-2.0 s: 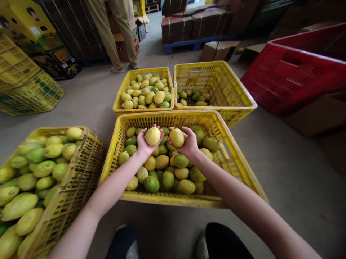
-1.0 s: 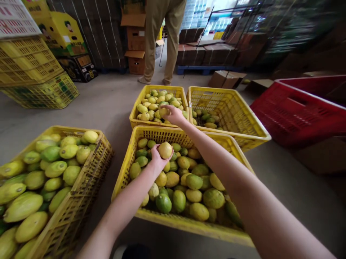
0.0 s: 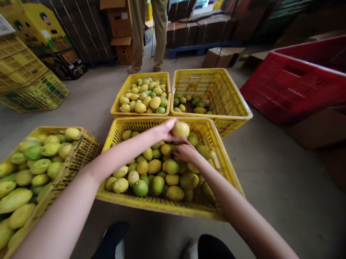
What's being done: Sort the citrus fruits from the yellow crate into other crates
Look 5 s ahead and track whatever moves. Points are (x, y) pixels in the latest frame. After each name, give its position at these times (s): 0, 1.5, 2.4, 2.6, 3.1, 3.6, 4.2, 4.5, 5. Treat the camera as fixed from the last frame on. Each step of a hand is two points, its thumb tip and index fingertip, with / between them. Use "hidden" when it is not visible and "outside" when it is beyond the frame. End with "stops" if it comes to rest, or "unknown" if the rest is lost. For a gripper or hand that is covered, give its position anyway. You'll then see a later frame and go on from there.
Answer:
large wrinkled yellow lemon: hidden hidden (132, 125) (133, 132) (138, 140) (136, 139) stops
round green lemon: hidden hidden hidden hidden hidden (165, 146) (179, 155) stops
left hand: (179, 120)/(184, 123) (169, 161)/(160, 158) (122, 121)/(135, 117) (125, 126)/(137, 121) (132, 135)/(142, 131) (129, 134)/(138, 129) stops
right hand: (173, 155)/(173, 155) (182, 149)/(183, 142) (181, 150)/(183, 144) (181, 150)/(183, 144) (155, 150)/(154, 141) (161, 132)/(160, 140) (145, 173)/(143, 168) (140, 173)/(138, 166) (152, 149)/(146, 150)

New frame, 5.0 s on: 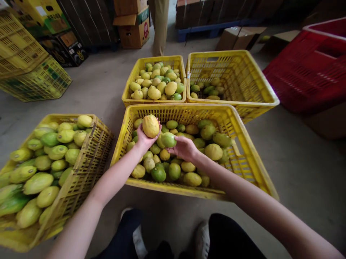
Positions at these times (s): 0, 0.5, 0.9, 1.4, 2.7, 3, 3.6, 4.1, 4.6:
large wrinkled yellow lemon: (151, 126) (152, 127) (154, 128) (159, 129) (166, 138) (171, 138) (191, 125) (195, 119) (198, 117)
small pale green lemon: (169, 140) (177, 131) (179, 130) (178, 131) hidden (161, 132) (146, 122) (150, 121) (156, 121)
left hand: (144, 122)/(152, 116) (145, 123)/(154, 117) (148, 123)/(156, 117) (153, 124)/(162, 119) (160, 126)/(166, 123) (160, 126)/(166, 126) (142, 115)/(146, 115) (147, 117)/(152, 117) (158, 118)/(157, 118)
right hand: (171, 137)/(164, 138) (181, 126)/(172, 130) (181, 122)/(174, 128) (171, 132)/(177, 127) (159, 151)/(163, 130) (166, 148)/(168, 130) (184, 124)/(191, 122) (198, 117)/(197, 117) (208, 112)/(200, 113)

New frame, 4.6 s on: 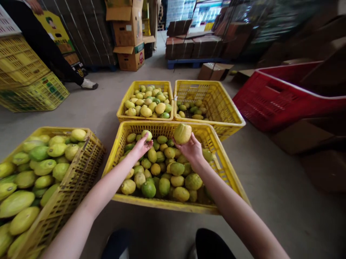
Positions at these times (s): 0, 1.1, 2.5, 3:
small pale green lemon: (147, 135) (155, 132) (153, 132) (160, 158)
left hand: (149, 133)/(148, 133) (151, 130)/(156, 130) (147, 125)/(158, 130) (165, 150)/(164, 153)
right hand: (190, 130)/(184, 130) (183, 134)/(178, 133) unknown

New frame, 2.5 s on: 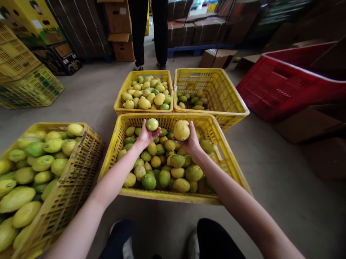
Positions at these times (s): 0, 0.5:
small pale green lemon: (152, 124) (160, 151)
left hand: (146, 118)/(157, 122) (164, 143)/(164, 146)

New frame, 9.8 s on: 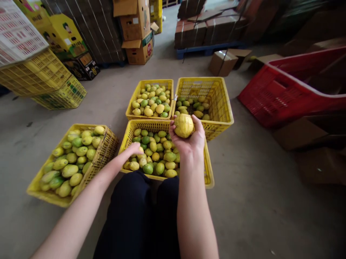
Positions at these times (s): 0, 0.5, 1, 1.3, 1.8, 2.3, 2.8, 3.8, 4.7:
large wrinkled yellow lemon: (184, 125) (171, 126) (164, 132) (163, 132) (161, 134) (160, 135) (161, 132) (162, 133) (160, 138)
oval pale yellow lemon: (140, 151) (139, 119) (142, 133) (143, 129) (140, 134) (135, 134) (138, 132) (134, 132) (131, 139)
left hand: (148, 149)/(145, 148) (130, 110)/(144, 106) (135, 123)/(143, 122) (136, 122)/(144, 119) (134, 125)/(139, 124) (127, 126)/(135, 126) (131, 125)/(138, 124) (129, 129)/(135, 125) (127, 127)/(132, 130)
right hand: (191, 114)/(182, 113) (178, 118)/(174, 115) (169, 120)/(163, 120) (168, 121)/(163, 123) (167, 124)/(163, 126) (164, 124)/(162, 127) (166, 126)/(161, 127) (166, 128)/(158, 127) (166, 124)/(159, 125)

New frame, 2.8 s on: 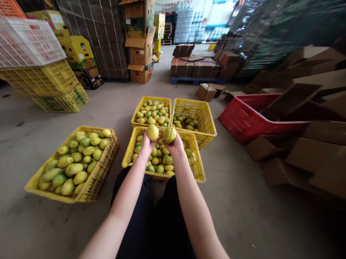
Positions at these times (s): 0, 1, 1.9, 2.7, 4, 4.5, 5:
large wrinkled yellow lemon: (170, 135) (171, 135) (173, 137) (169, 135) (169, 135) (181, 135) (181, 134)
oval pale yellow lemon: (153, 132) (149, 133) (150, 137) (146, 133) (147, 135) (148, 164) hidden
left hand: (148, 127)/(153, 126) (144, 130)/(151, 128) (147, 127)/(152, 129) (140, 128)/(145, 121) (140, 129)/(144, 124) (159, 151)/(154, 150) (149, 107)/(148, 106)
right hand: (174, 130)/(170, 130) (174, 132)/(168, 130) (177, 127)/(174, 127) (175, 130)/(171, 125) (175, 134)/(173, 128) (187, 134)/(185, 129) (187, 132)/(185, 128)

